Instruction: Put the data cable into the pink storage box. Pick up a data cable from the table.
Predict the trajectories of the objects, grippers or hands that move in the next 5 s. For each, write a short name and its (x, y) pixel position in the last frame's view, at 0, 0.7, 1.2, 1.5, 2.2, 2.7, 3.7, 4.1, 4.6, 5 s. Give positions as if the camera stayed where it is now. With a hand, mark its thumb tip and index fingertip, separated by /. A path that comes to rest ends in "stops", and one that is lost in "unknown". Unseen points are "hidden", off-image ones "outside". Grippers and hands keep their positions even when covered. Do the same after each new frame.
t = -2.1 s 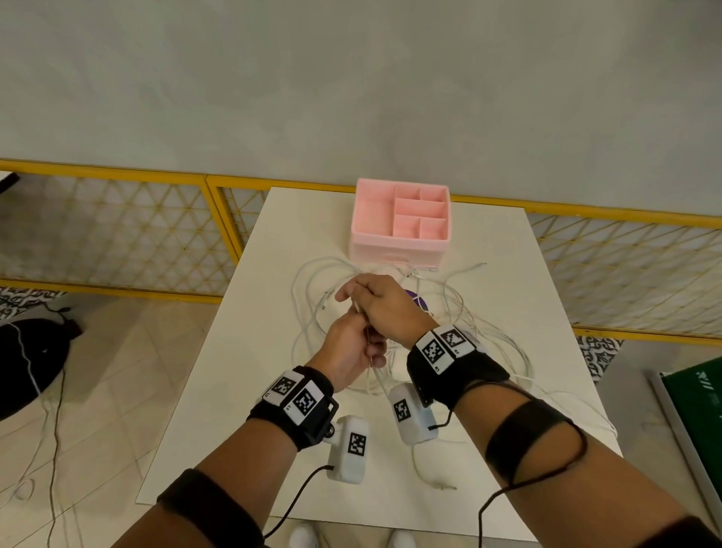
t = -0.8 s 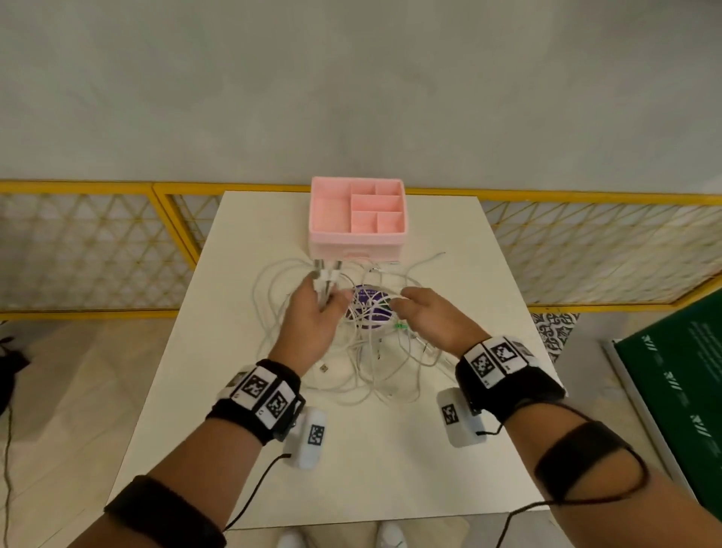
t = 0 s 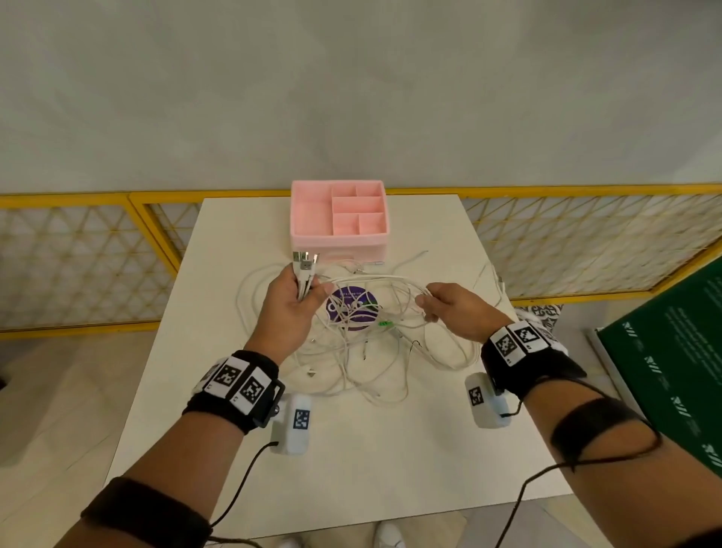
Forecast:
bunch of white data cables: (367, 278) (344, 262) (386, 228) (374, 237) (373, 227) (382, 220) (372, 198) (387, 211) (419, 212) (408, 224)
left hand: (327, 282)/(316, 287) (285, 259)/(278, 269) (332, 286)/(327, 292) (312, 282)/(307, 288) (368, 306)/(360, 294) (359, 271)/(353, 278) (348, 273)/(346, 272) (350, 278)/(349, 280) (354, 279)/(356, 279) (350, 273)/(350, 271)
right hand: (416, 296)/(429, 314) (423, 309)/(436, 328) (461, 176)/(445, 204) (453, 208)/(444, 242) (434, 194)/(416, 227) (414, 276)/(406, 284) (425, 206)/(429, 206) (438, 194)/(436, 192) (490, 124)/(490, 127) (488, 189)/(473, 195)

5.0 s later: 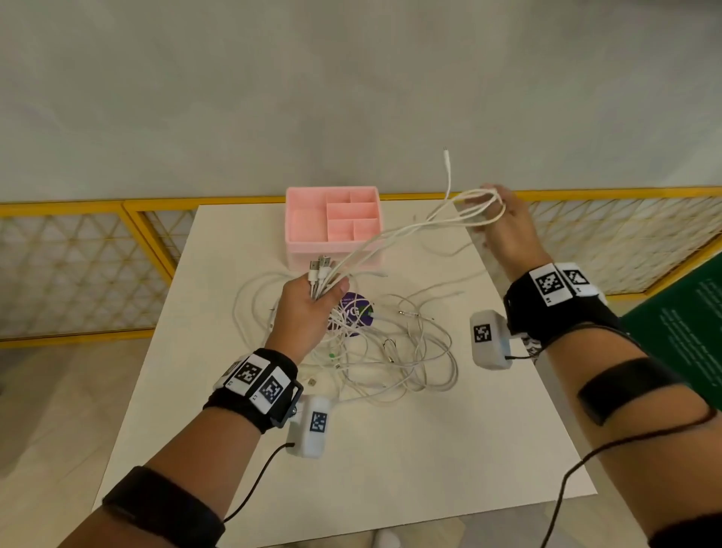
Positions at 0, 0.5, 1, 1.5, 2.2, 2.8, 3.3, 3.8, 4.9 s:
bunch of white data cables: (400, 230) (396, 239) (416, 216) (420, 343) (315, 345) (382, 343) (415, 369) (387, 387) (362, 388)
left hand: (343, 280)/(344, 278) (350, 299)/(352, 303) (352, 294)/(352, 295) (313, 303)/(327, 321) (251, 262)/(268, 284) (257, 276)/(270, 302) (291, 327)/(285, 352) (273, 309)/(276, 338) (266, 329)/(275, 345)
right hand: (479, 196)/(465, 202) (430, 198)/(415, 208) (489, 130)/(475, 132) (528, 327)/(525, 324) (313, 358)/(338, 374) (484, 344)/(501, 362) (555, 329)/(561, 349) (483, 394)/(513, 368) (413, 386)/(432, 391)

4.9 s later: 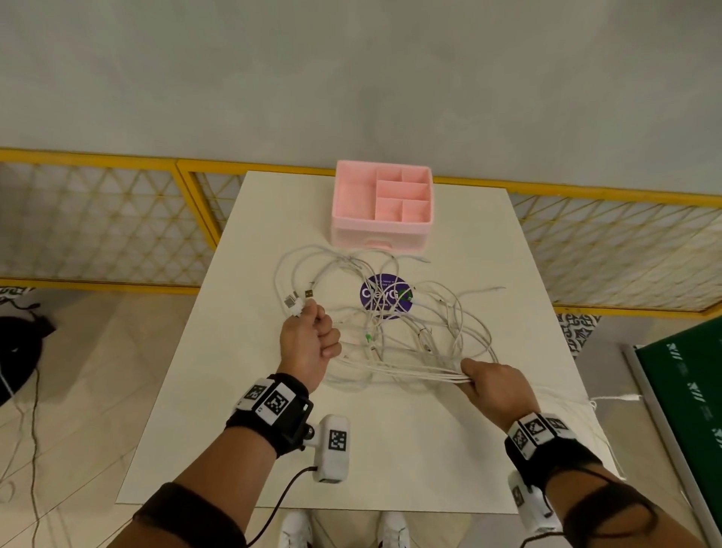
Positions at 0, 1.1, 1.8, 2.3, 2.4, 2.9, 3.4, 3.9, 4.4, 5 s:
bunch of white data cables: (400, 372) (375, 395) (373, 349) (350, 345) (355, 343) (371, 357) (388, 386) (383, 378) (382, 388) (377, 393)
white data cable: hidden (425, 331) (387, 266) (350, 345) (370, 351) (406, 367) hidden hidden hidden hidden
white data cable: hidden hidden hidden hidden hidden hidden (481, 293) (380, 258) (396, 277) (411, 241)
left hand: (311, 301)/(320, 318) (301, 316)/(302, 334) (323, 275)/(335, 283) (299, 283)/(316, 284) (292, 280)/(306, 282) (287, 277)/(301, 283) (297, 280)/(308, 296) (351, 273)/(360, 284) (380, 291)/(386, 306) (362, 306)/(367, 315)
right hand: (452, 378)/(470, 385) (423, 323)/(426, 327) (372, 227)/(377, 239) (366, 367)/(377, 374) (380, 371)/(392, 378) (416, 378)/(425, 386) (488, 302)/(492, 313) (387, 255)/(388, 246) (418, 257)/(399, 274) (448, 171)/(435, 168)

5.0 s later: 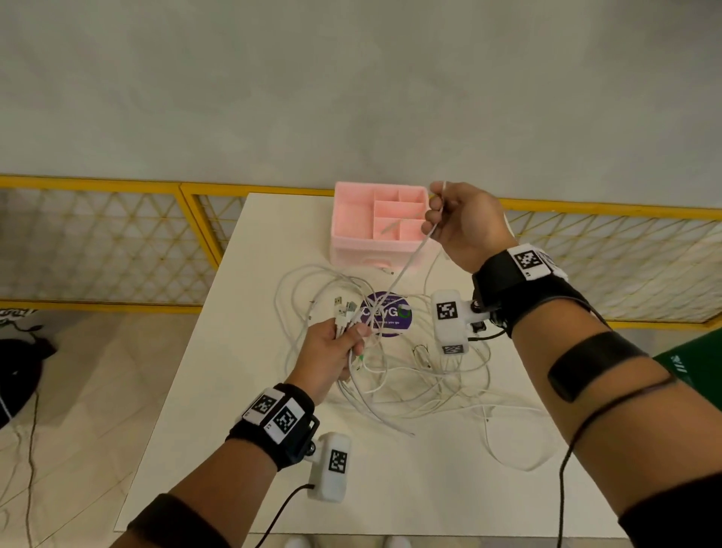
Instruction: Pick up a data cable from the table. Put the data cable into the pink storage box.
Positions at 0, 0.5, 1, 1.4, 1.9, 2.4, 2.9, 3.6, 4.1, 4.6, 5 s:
bunch of white data cables: (378, 414) (381, 417) (392, 405) (400, 410) (339, 360) (399, 359) (422, 402) (347, 400) (367, 411) (361, 437) (338, 435)
left hand: (362, 326)/(367, 335) (362, 327)/(368, 336) (297, 303)/(308, 325) (315, 295)/(323, 322) (261, 290)/(273, 313) (275, 304)/(286, 322) (302, 323)/(301, 345) (316, 350)/(315, 363) (286, 369)/(282, 369) (291, 390)/(290, 385) (289, 386)/(288, 384)
right hand: (442, 195)/(430, 193) (455, 190)/(440, 176) (604, 304)/(600, 306) (448, 300)/(463, 288) (359, 374)/(380, 390) (489, 359)/(501, 374) (551, 421)/(542, 412) (349, 402)/(366, 401) (403, 417)/(424, 423) (354, 358)/(376, 372) (341, 339)/(324, 339)

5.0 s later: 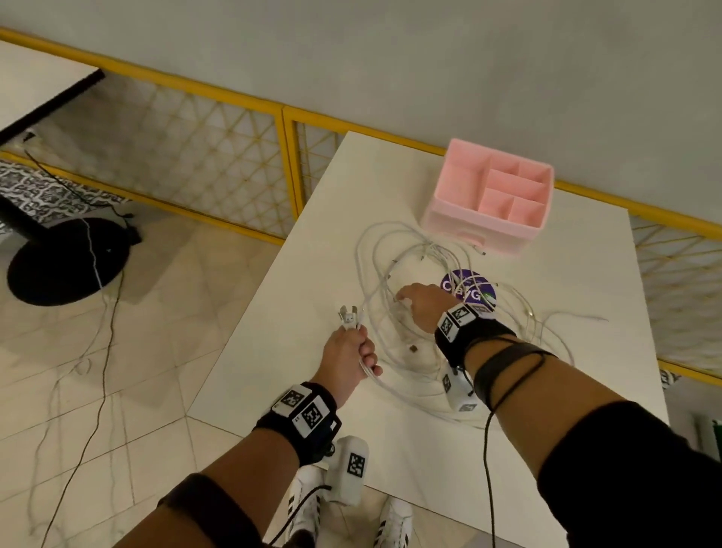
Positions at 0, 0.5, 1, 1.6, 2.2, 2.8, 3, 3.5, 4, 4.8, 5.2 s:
bunch of white data cables: (406, 402) (397, 398) (411, 397) (423, 341) (430, 356) (431, 364) (431, 365) (415, 332) (431, 399) (425, 370) (427, 405)
white data cable: hidden (412, 313) (439, 285) (470, 265) (437, 316) hidden hidden hidden hidden hidden hidden
white data cable: hidden hidden hidden hidden hidden hidden hidden hidden (448, 348) (440, 328) (488, 297)
left hand: (366, 340)/(364, 337) (366, 338)/(363, 336) (368, 333)/(366, 331) (395, 277)/(396, 276) (421, 279)/(437, 294) (429, 302)/(442, 313) (439, 309)/(439, 318) (390, 263)/(388, 278) (394, 289)/(391, 309) (436, 278)/(437, 287) (460, 335)/(447, 350)
right hand: (416, 306)/(396, 301) (420, 311)/(415, 303) (425, 269)/(439, 277) (472, 196)/(455, 215) (436, 317)/(432, 339) (421, 268)/(408, 273) (425, 271)/(406, 271) (422, 345)/(419, 354) (455, 358)/(458, 331) (449, 311)/(435, 320) (497, 240)/(490, 235)

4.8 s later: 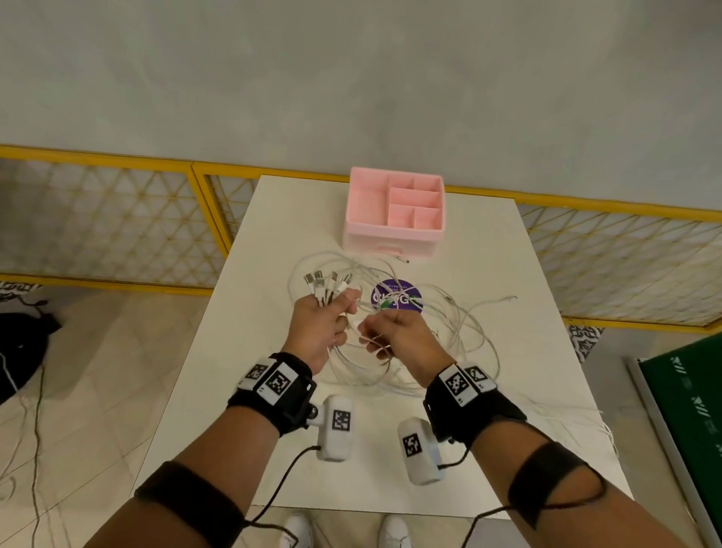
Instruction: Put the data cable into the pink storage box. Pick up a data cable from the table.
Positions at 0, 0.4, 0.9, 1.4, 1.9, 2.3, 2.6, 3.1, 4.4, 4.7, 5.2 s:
bunch of white data cables: (361, 379) (367, 410) (373, 415) (377, 383) (403, 396) (376, 342) (370, 342) (425, 363) (406, 399) (366, 401) (364, 385)
white data cable: (367, 337) (400, 298) (417, 253) (456, 318) hidden hidden hidden hidden hidden hidden hidden
white data cable: hidden hidden hidden hidden (374, 319) (374, 319) (374, 319) (374, 319) (374, 319) (374, 319) (349, 340)
left hand: (352, 292)/(356, 300) (384, 338)/(374, 354) (334, 345)/(336, 352) (343, 298)/(347, 303) (323, 291)/(330, 315) (347, 259)/(355, 288) (311, 257)/(324, 283) (299, 293)/(307, 318) (311, 311)/(319, 334) (307, 318)/(317, 346) (328, 305)/(339, 322)
right hand: (371, 319)/(362, 330) (397, 248)/(391, 245) (481, 140)/(478, 127) (478, 264)/(463, 266) (616, 339)/(645, 349) (356, 353)/(361, 328) (388, 361)/(409, 379) (526, 373)/(549, 392) (478, 344)/(481, 340) (354, 349)/(361, 349) (349, 349)/(346, 349)

